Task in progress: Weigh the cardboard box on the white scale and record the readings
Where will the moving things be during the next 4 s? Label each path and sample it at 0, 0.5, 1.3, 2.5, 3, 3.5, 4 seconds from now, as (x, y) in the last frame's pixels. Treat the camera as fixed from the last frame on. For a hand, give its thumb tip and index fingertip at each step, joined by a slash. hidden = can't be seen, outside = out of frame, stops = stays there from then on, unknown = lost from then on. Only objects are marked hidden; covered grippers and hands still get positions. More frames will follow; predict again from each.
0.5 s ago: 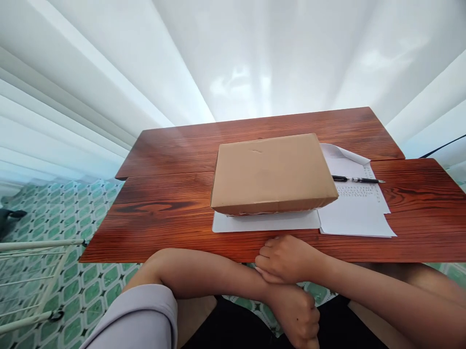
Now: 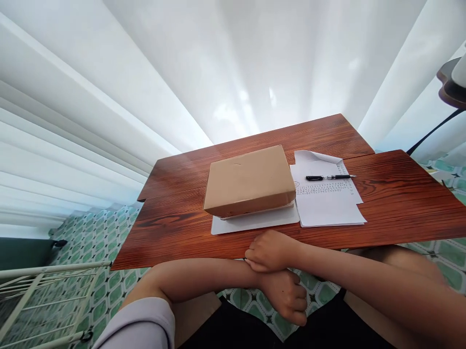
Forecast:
left hand: (301, 312)/(295, 309) (305, 319)/(296, 309) (294, 303)/(297, 288) (205, 188)/(204, 168) (219, 186)/(220, 175) (217, 188)/(218, 175) (208, 189)/(207, 172)
right hand: (247, 263)/(257, 260) (245, 257)/(256, 258) (243, 255)/(257, 255) (281, 166)/(293, 148) (280, 167)/(290, 180) (280, 170)/(291, 181) (274, 170)/(283, 162)

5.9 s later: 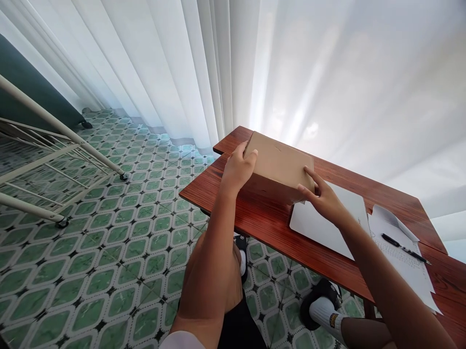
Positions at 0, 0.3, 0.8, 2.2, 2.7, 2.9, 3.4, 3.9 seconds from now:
brown cardboard box: (278, 168) (272, 171) (268, 175) (260, 172) stops
black pen: (404, 249) (404, 249) (404, 249) (404, 249) (404, 249) (404, 249) (408, 244) outside
right hand: (298, 186)/(305, 168) (290, 195)/(300, 172) (288, 196)/(295, 172) (408, 235)/(399, 236) (414, 248)/(410, 238) (411, 250)/(408, 241) (402, 244)/(404, 247) (454, 266)/outside

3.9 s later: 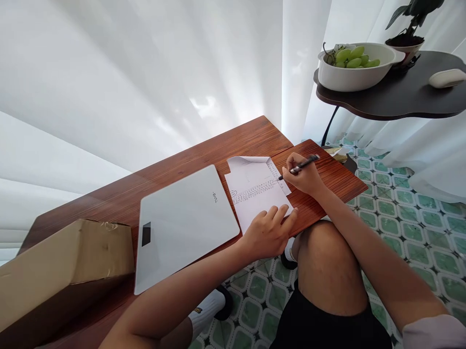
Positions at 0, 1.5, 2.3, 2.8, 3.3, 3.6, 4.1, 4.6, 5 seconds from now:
black pen: (299, 167) (297, 172) (296, 172) (296, 171) (298, 170) (298, 177) (272, 182) stops
left hand: (285, 229)/(295, 210) (284, 227)/(292, 212) (284, 227)/(292, 212) (284, 227)/(292, 212) (284, 228)/(292, 211) (285, 228)/(292, 211) (287, 228)/(292, 212) (288, 236)/(295, 222) (208, 249)/(218, 229)
right hand: (283, 167)/(292, 169) (274, 176)/(283, 181) (275, 176)/(284, 182) (276, 177)/(285, 182) (276, 175)/(286, 180) (277, 167)/(281, 171) (279, 177)/(275, 168) (282, 171)/(275, 169) (281, 171)/(276, 170)

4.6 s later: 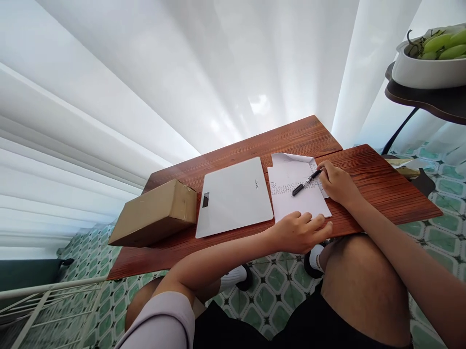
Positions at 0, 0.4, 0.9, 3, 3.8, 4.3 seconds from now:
brown cardboard box: (156, 213) (156, 213) (156, 213) (149, 217) (138, 213) (147, 204)
black pen: (307, 182) (309, 181) (314, 179) (322, 175) stops
left hand: (318, 236)/(327, 225) (247, 221)/(257, 208) (133, 225)/(141, 206) (119, 236)/(117, 227) (101, 241)/(99, 228) (108, 236)/(105, 218)
right hand: (323, 173)/(316, 170) (323, 173)/(317, 172) (324, 173)/(321, 170) (160, 215)/(174, 201) (162, 209)/(168, 198) (178, 200)/(181, 188)

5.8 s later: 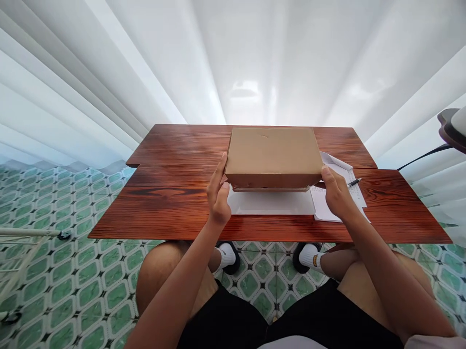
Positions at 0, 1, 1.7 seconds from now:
brown cardboard box: (274, 157) (280, 165) (281, 166)
left hand: (227, 181)/(225, 155) (234, 185)/(236, 163) (232, 181)/(237, 163)
right hand: (324, 166)/(305, 168) (326, 172)/(311, 165) (327, 167)/(315, 166)

